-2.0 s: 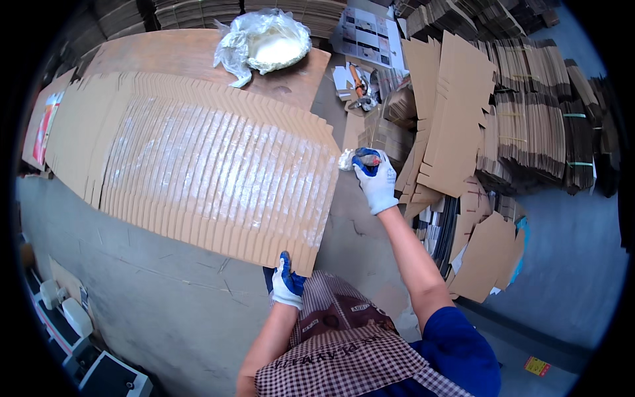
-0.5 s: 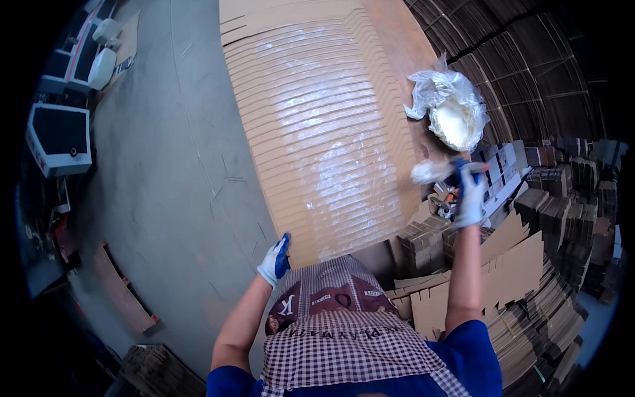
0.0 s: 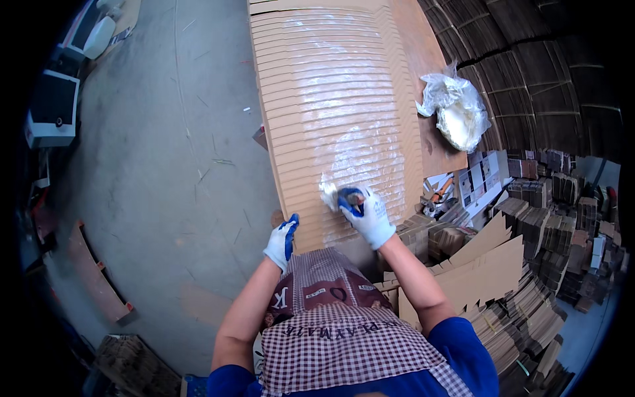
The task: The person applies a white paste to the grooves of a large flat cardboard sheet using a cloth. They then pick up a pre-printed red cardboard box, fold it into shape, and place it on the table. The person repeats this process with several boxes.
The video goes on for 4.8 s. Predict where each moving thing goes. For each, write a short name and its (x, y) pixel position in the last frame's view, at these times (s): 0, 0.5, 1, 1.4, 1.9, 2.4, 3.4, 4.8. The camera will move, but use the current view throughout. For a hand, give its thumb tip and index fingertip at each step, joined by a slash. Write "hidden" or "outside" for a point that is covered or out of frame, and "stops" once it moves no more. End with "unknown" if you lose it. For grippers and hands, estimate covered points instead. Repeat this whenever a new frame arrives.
paste-covered brush: (337, 196) (334, 216) (336, 235) (344, 220) (343, 243) (395, 228) (333, 167) (347, 84)
left hand: (294, 220)/(298, 217) (298, 219)/(302, 213) (297, 218)/(303, 214) (296, 215)/(302, 212) (293, 213)/(303, 212) (287, 212)/(297, 212) (277, 220)/(288, 216) (202, 199)/(211, 200)
right hand: (342, 208)/(346, 192) (335, 225)/(340, 211) (335, 242)/(342, 228) (342, 230)/(351, 217) (340, 252)/(350, 239) (394, 235)/(405, 229) (332, 177)/(343, 163) (360, 86)/(368, 79)

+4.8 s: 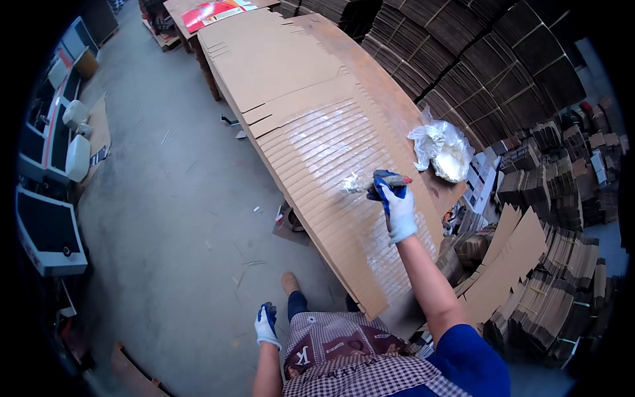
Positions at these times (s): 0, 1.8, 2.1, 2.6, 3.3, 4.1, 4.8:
paste-covered brush: (367, 184) (308, 286) (266, 295) (262, 275) (262, 248) (278, 252) (277, 254)
small red, white and brown cardboard scrap: (279, 217) (279, 217) (279, 217) (279, 217) (282, 219) (280, 242) (274, 242)
left hand: (262, 307)/(268, 304) (260, 305)/(268, 312) (264, 308)/(276, 308) (263, 281)/(271, 278) (263, 258)/(261, 256) (277, 262)/(276, 260) (274, 264)/(273, 259)
right hand: (379, 183)/(380, 172) (327, 290)/(325, 277) (273, 298)/(277, 289) (267, 289)/(267, 276) (286, 216)/(285, 209) (286, 247)/(286, 243) (281, 250)/(280, 245)

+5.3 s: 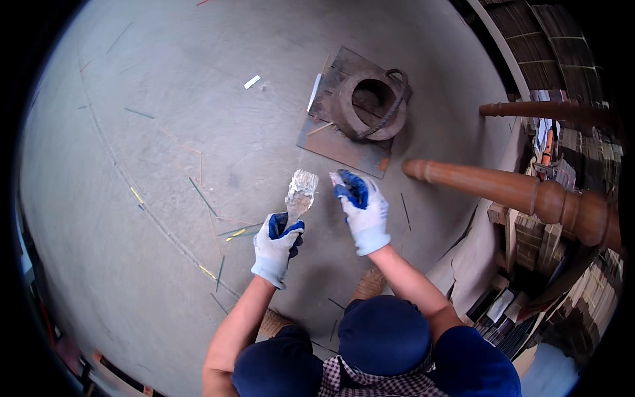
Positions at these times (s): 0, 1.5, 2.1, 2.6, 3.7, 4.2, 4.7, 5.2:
paste-covered brush: (300, 198) (306, 203) (305, 202) (307, 199) (309, 200) (310, 197) (314, 193) (319, 198)
small red, white and brown cardboard scrap: (334, 179) (321, 193) (321, 187) (342, 172) (325, 192) (358, 190) (319, 167) (319, 167)
right hand: (341, 193)/(344, 176) (321, 208)/(325, 197) (321, 205)/(326, 196) (348, 182)/(350, 171) (324, 200)/(329, 190) (363, 185)/(363, 172) (330, 203)/(333, 192) (345, 188)/(355, 182)

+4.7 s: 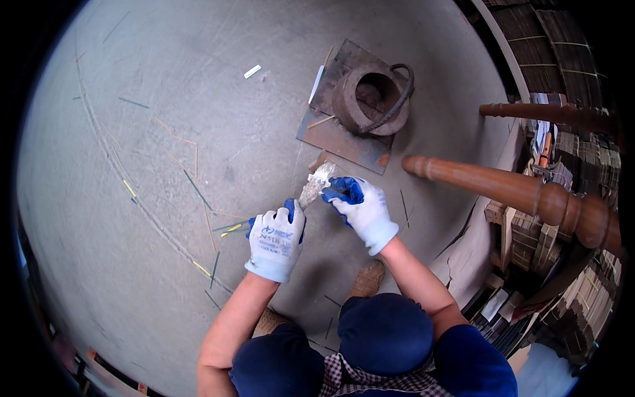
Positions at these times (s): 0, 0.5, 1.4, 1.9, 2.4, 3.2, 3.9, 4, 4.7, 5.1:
paste-covered brush: (314, 189) (317, 194) (306, 187) (287, 180) (288, 173) (222, 168) (161, 241) (144, 278) hidden hidden
left hand: (294, 226)/(294, 203) (297, 225)/(294, 209) (305, 215)/(298, 209) (289, 206)/(284, 203) (286, 200)/(288, 199) (228, 196)/(231, 189) (175, 277)/(179, 265) (164, 316)/(169, 305) unknown
right hand: (330, 199)/(332, 187) (345, 184)/(355, 177) (377, 227)/(384, 213) (356, 224)/(343, 210) (332, 257)/(320, 242) (266, 125)/(275, 90) (250, 246)/(230, 233) (232, 284)/(217, 270) unknown

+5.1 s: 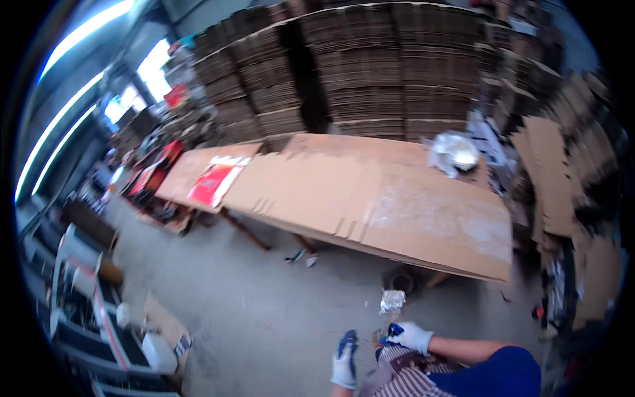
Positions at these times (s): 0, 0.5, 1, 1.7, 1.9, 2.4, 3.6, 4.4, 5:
paste-covered brush: (391, 309) (449, 281) (473, 180) (477, 180) (476, 182) hidden hidden hidden hidden
left hand: (350, 343)/(351, 334) (301, 288)/(307, 284) (278, 272)/(283, 272) (284, 266)/(286, 270) (281, 270)/(283, 274) (271, 288)/(274, 291) (168, 219)/(177, 218) (201, 202)/(208, 210) (242, 262)/(248, 263)
right hand: (383, 341)/(388, 336) (419, 298)/(419, 296) (458, 196)/(462, 200) (484, 191)/(487, 188) (479, 190)/(485, 189) (454, 180)/(458, 183) (201, 219)/(190, 226) (204, 228)/(212, 224) (241, 282)/(255, 284)

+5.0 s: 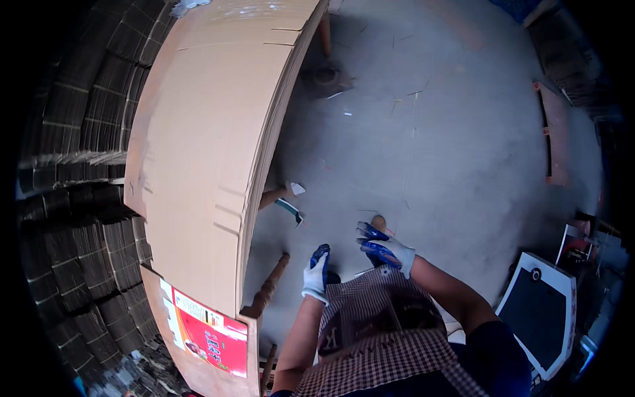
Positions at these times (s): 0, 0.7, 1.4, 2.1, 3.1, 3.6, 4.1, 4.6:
green, white and brown cardboard offcut: (289, 208) (278, 212) (351, 201) (352, 255) (365, 246) (331, 251) (300, 187) (453, 182)
left hand: (327, 257)/(324, 249) (298, 226)/(290, 225) (343, 218)/(333, 209) (363, 299)/(356, 269) (365, 288)/(369, 264) (340, 276)/(330, 249) (309, 202)/(305, 190) (476, 199)/(472, 184)
right hand: (365, 245)/(359, 227) (349, 203)/(345, 198) (375, 216)/(372, 195) (386, 314)/(397, 255) (377, 295)/(347, 238) (383, 300)/(365, 241) (405, 278)/(393, 215) (486, 263)/(500, 180)

